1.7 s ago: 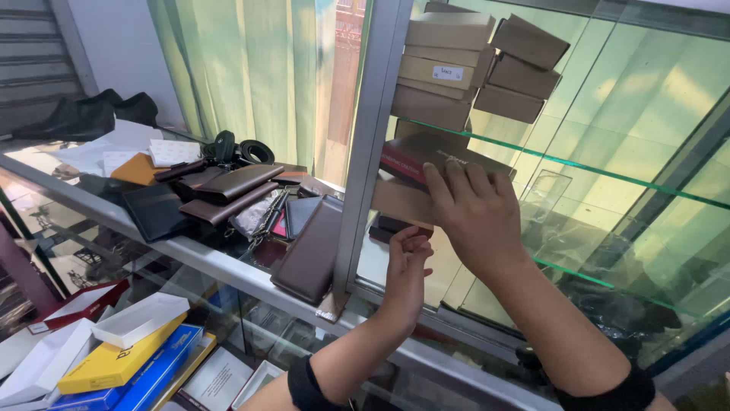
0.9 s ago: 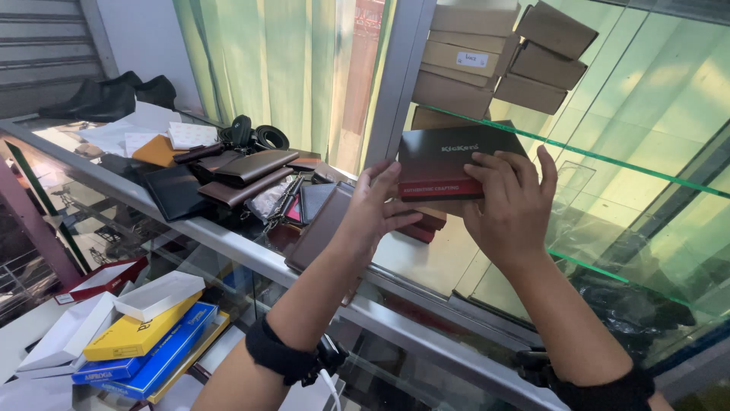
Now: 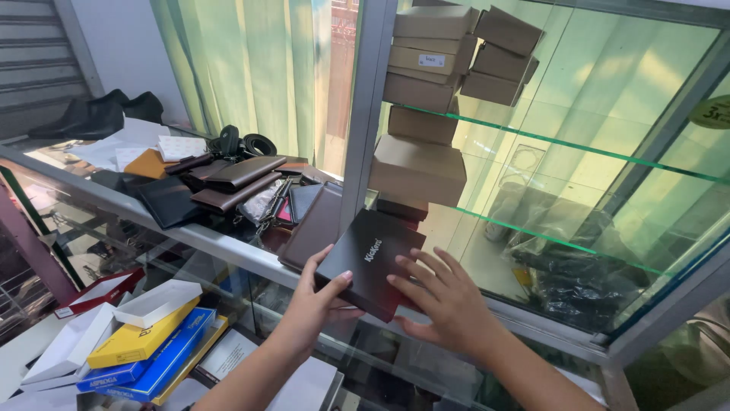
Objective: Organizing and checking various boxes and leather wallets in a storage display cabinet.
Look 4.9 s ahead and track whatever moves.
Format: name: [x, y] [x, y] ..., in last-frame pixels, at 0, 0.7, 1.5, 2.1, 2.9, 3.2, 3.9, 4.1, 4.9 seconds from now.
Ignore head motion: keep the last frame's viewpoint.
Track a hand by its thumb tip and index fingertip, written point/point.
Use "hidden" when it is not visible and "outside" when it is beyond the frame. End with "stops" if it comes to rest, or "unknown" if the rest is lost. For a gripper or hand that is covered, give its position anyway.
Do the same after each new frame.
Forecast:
black and red wallet box: [372, 261] [403, 220] [396, 199] [406, 203] hidden hidden hidden hidden [495, 181]
flat brown cardboard box: [417, 169] [417, 169] [417, 169] [417, 169] [422, 173] [439, 176] [427, 182] [419, 189] [389, 239]
sliding glass door with clear handle: [587, 177] [587, 177] [587, 177] [587, 177] [587, 177] [587, 177] [587, 177] [587, 177] [630, 183]
left hand: [346, 274]/[333, 248] [391, 237]/[369, 228] [390, 216]/[385, 199] [403, 222]/[405, 213] [396, 222]/[389, 198] [379, 206]/[384, 200] [367, 188]/[380, 192] [363, 188]/[387, 191] [333, 242]/[352, 237]
right hand: [403, 318]/[392, 277] [409, 265]/[402, 232] [406, 210]/[408, 201] [403, 239]/[404, 223] [391, 204]/[383, 159] [408, 207]/[411, 169] [424, 215]/[429, 189] [430, 221]/[447, 197] [546, 265]/[633, 214]

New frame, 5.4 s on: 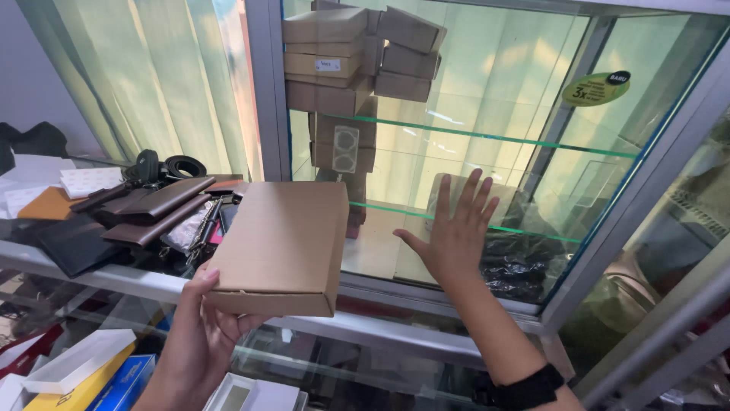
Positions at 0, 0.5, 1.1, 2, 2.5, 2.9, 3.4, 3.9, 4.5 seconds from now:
flat brown cardboard box: [282, 244] [281, 248] [292, 251] [350, 258] [377, 358] [405, 385] [389, 371] [368, 360] [361, 353]
sliding glass door with clear handle: [428, 158] [397, 154] [374, 155] stops
sliding glass door with oval sticker: [530, 162] [530, 162] [515, 158] [448, 150] [462, 158] [463, 154] [462, 157] [496, 165] [491, 169]
left hand: [211, 268]/[244, 255] [211, 271]/[240, 260] [222, 268]/[254, 259] [280, 265]/[309, 258] [319, 340]/[340, 327] [343, 366]/[360, 358] [328, 355]/[348, 345] [311, 342]/[330, 335] [300, 339]/[321, 334]
right hand: [395, 235]/[449, 174] [373, 232]/[422, 173] [480, 212]/[548, 177] [503, 208]/[540, 178] [512, 212]/[518, 206] [515, 207]/[519, 200] [514, 210]/[516, 204] [550, 216]/[554, 207] [495, 220]/[523, 179]

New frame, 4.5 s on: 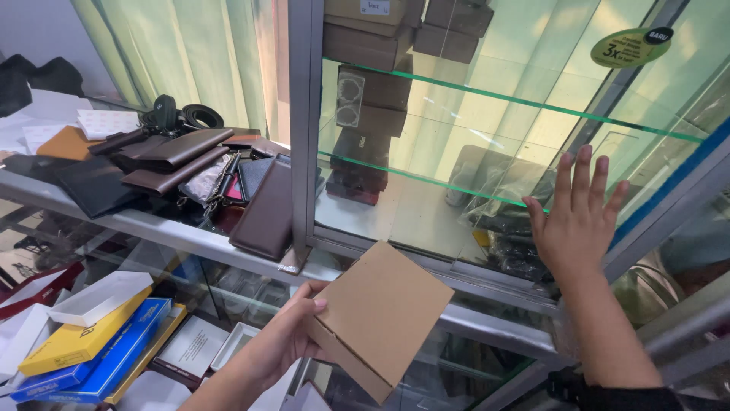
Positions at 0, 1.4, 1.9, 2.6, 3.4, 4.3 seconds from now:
flat brown cardboard box: [378, 316] [322, 291] [319, 246] [376, 227] [375, 152] [360, 136]
sliding glass door with clear handle: [416, 119] [457, 126] [539, 139] stops
sliding glass door with oval sticker: [545, 139] [562, 144] stops
left hand: [320, 296]/[339, 293] [258, 295]/[279, 279] [264, 260]/[275, 243] [334, 228]/[338, 221] [342, 154]/[339, 152] [344, 152]/[331, 150]
right hand: [534, 196]/[574, 155] [459, 210]/[495, 144] [540, 229]/[596, 159] [566, 231]/[626, 169] [547, 217]/[614, 157] [373, 189]/[365, 155]

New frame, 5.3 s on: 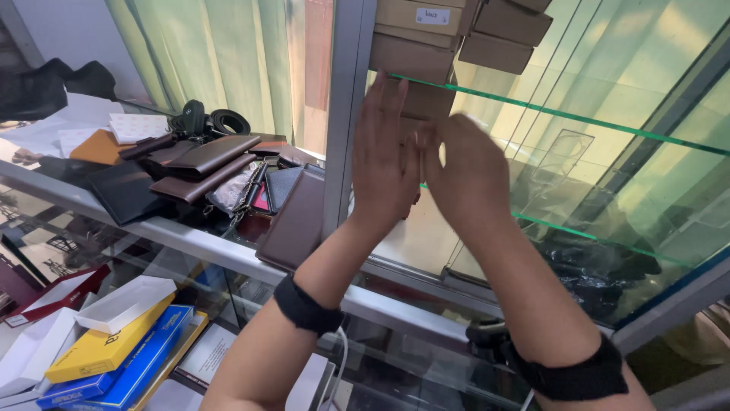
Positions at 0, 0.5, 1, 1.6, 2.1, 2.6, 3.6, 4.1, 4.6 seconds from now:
small pale gold box with logo: outside outside outside hidden hidden [442, 4] [355, 237] [359, 272] [365, 272]
gold box with white label: [424, 14] [440, 13] [442, 18] [427, 17] [436, 17] [441, 41] [341, 296] [356, 300] [354, 300]
left hand: [414, 134]/[400, 79] [440, 118]/[432, 47] [440, 118]/[422, 41] [431, 109]/[414, 37] [431, 81]/[378, 28] [420, 33]/[392, 3] [300, 248]/[331, 227] [300, 247]/[335, 248] [311, 253]/[343, 245]
right hand: [425, 138]/[430, 131] [449, 66]/outside [433, 44]/outside [443, 15]/outside [449, 52]/outside [464, 80]/outside [380, 311]/[355, 255] [392, 319]/[369, 236] [398, 315]/[371, 234]

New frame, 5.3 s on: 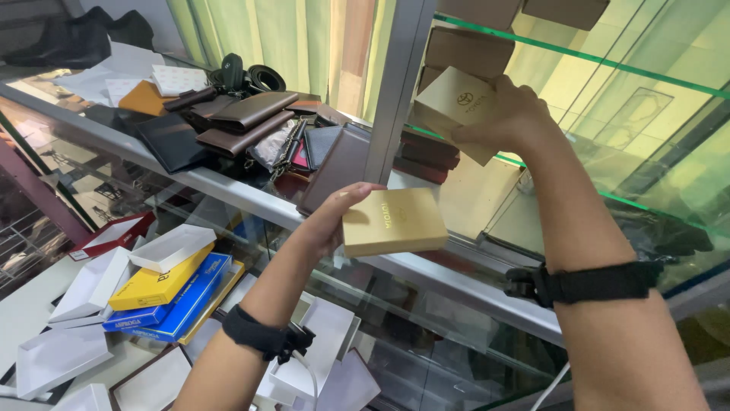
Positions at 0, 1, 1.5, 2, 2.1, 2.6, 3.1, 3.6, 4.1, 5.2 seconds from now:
gold box with white label: [394, 220] [431, 191] [456, 164] [489, 102] [504, 92] [476, 81] [471, 81] [475, 74] [484, 75] [484, 75]
left hand: [367, 187]/[386, 192] [397, 182]/[410, 176] [412, 154]/[413, 154] [397, 106]/[439, 119] [403, 108]/[425, 114] [439, 127]/[428, 114] [462, 161]/[434, 111] [467, 167]/[435, 104] [466, 167]/[442, 110] [405, 232]/[397, 186]
right hand: [458, 142]/[494, 84] [437, 126]/[456, 93] [446, 130]/[449, 90] [485, 147]/[480, 102] [487, 137]/[494, 92] [464, 125]/[465, 89] [447, 115]/[449, 86] [451, 113]/[464, 82] [459, 87]/[488, 26] [495, 127]/[514, 89]

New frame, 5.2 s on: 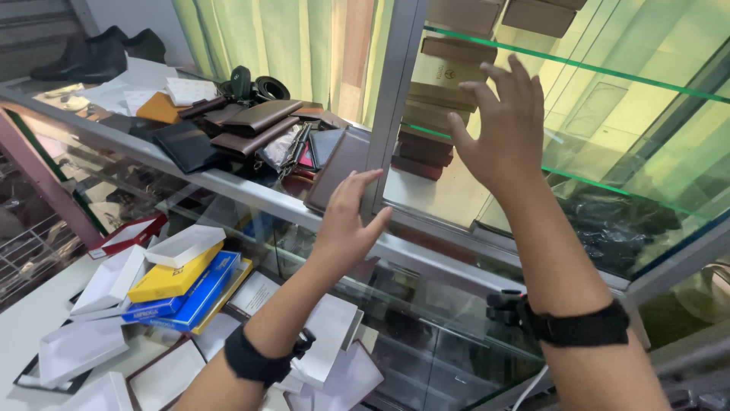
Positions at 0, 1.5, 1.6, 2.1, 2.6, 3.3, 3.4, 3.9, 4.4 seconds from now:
long yellow-edged box tray: [228, 292] [228, 292] [228, 292] [228, 292] [228, 292] [231, 285] [243, 289] [260, 349] [234, 368]
blue printed box lid: [205, 288] [205, 288] [205, 288] [205, 288] [205, 288] [206, 271] [214, 272] [217, 278] [197, 292]
yellow printed box lid: [169, 276] [169, 276] [169, 276] [169, 276] [169, 276] [189, 268] [195, 269] [192, 273] [168, 277]
shallow white box tray: [185, 244] [185, 244] [185, 244] [185, 244] [185, 244] [185, 235] [195, 234] [200, 238] [174, 240]
left hand: [387, 211]/[378, 172] outside outside outside outside [179, 319]/[200, 296] [189, 310]/[205, 297] [198, 312]/[210, 300] [190, 325]/[199, 315]
right hand: [454, 119]/[466, 87] [183, 401]/[197, 380] [158, 399]/[172, 379] [120, 367]/[130, 358] [178, 346]/[186, 341] [246, 324]/[264, 314] [252, 338]/[272, 324] [274, 398]/[292, 388] [259, 402]/[279, 393]

